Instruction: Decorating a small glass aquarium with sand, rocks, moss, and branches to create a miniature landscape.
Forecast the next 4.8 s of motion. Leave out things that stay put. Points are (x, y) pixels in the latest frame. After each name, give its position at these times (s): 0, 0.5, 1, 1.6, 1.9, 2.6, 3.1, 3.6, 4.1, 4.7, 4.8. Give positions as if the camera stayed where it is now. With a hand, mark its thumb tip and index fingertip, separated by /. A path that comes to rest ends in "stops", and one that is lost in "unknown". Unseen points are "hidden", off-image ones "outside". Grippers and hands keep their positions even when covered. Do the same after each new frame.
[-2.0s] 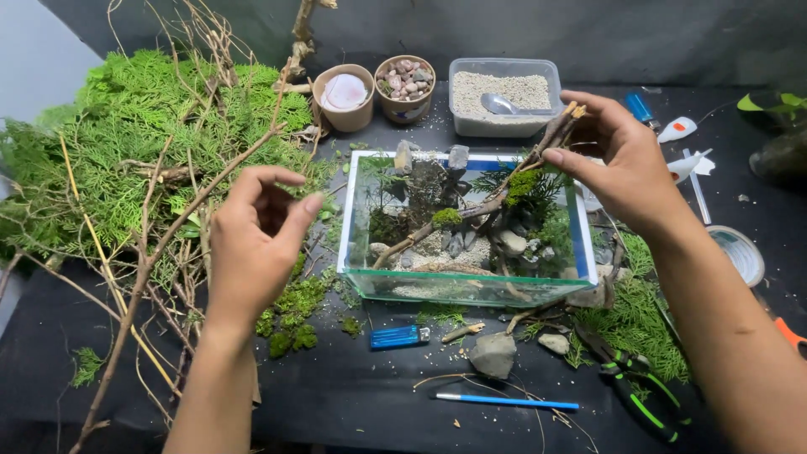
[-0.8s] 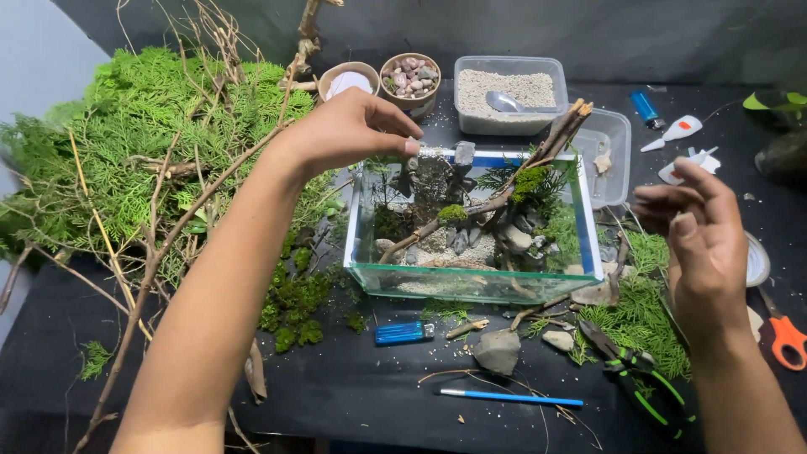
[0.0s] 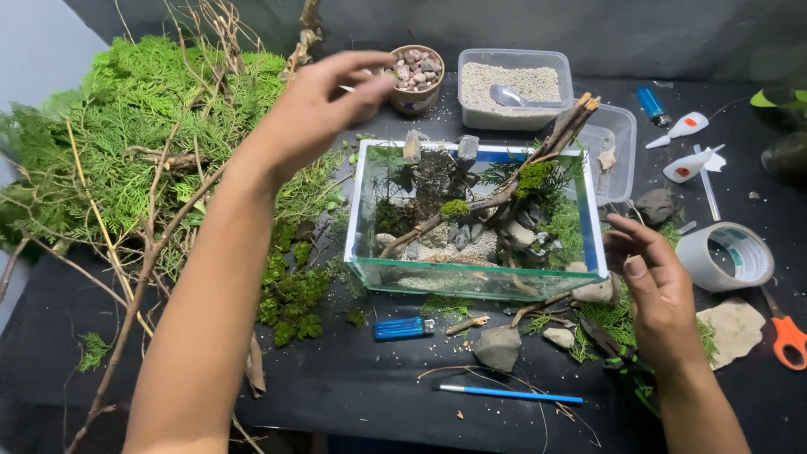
left hand: (394, 86)/(397, 62) (304, 198)/(299, 187) (563, 129)/(542, 76) (572, 136)/(562, 139) (557, 131)/(552, 139) (553, 132)/(557, 136) (554, 131)/(555, 134) (554, 131)/(550, 132) (554, 133)/(548, 131) (564, 122)/(554, 101) (557, 105)/(549, 81)
right hand: (631, 258)/(614, 220) (607, 139)/(625, 86) (581, 108)/(582, 78) (584, 171)/(582, 150) (560, 179)/(542, 138) (556, 187)/(571, 174) (539, 197)/(545, 165) (558, 207)/(563, 188) (558, 199)/(555, 175) (585, 170)/(583, 152) (603, 150)/(605, 126)

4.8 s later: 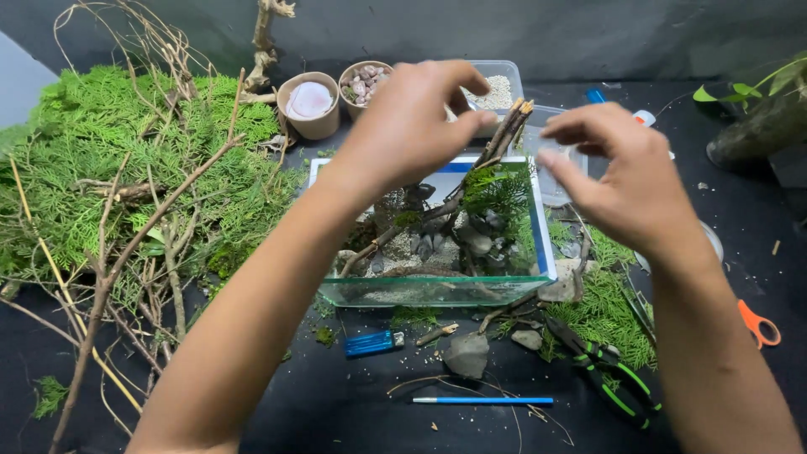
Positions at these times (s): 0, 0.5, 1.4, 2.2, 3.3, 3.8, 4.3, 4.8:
left hand: (493, 116)/(486, 93) (268, 185)/(263, 163) (297, 262)/(290, 240) (415, 230)/(405, 221) (405, 238)/(389, 233) (369, 237)/(367, 239) (369, 233)/(373, 231) (369, 232)/(373, 235)
right hand: (542, 156)/(543, 133) (510, 118)/(511, 95) (500, 139)/(511, 107) (493, 140)/(504, 92) (503, 134)/(506, 98) (498, 137)/(500, 95) (498, 147)/(498, 117) (493, 143)/(491, 105)

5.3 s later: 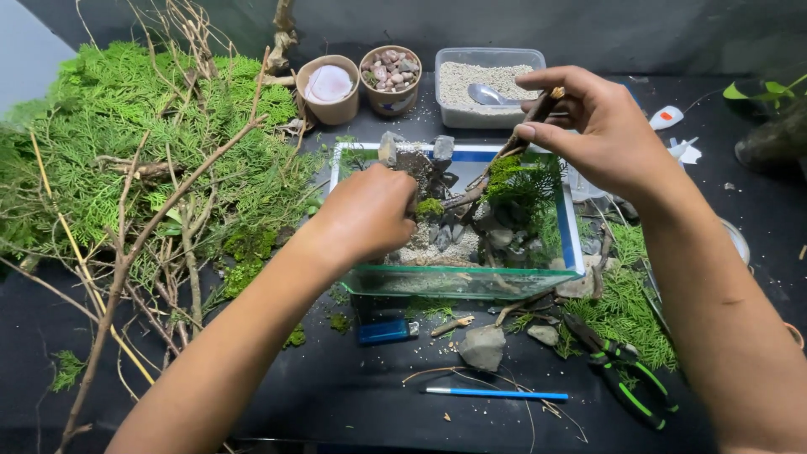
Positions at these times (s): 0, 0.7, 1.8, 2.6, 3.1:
left hand: (391, 220)/(393, 218) (400, 216)/(397, 220) (314, 252)/(334, 220) (321, 243)/(334, 206) (305, 306)/(289, 281)
right hand: (522, 131)/(519, 84) (525, 127)/(528, 72) (582, 218)/(560, 192) (591, 224)/(568, 206) (603, 325)/(616, 321)

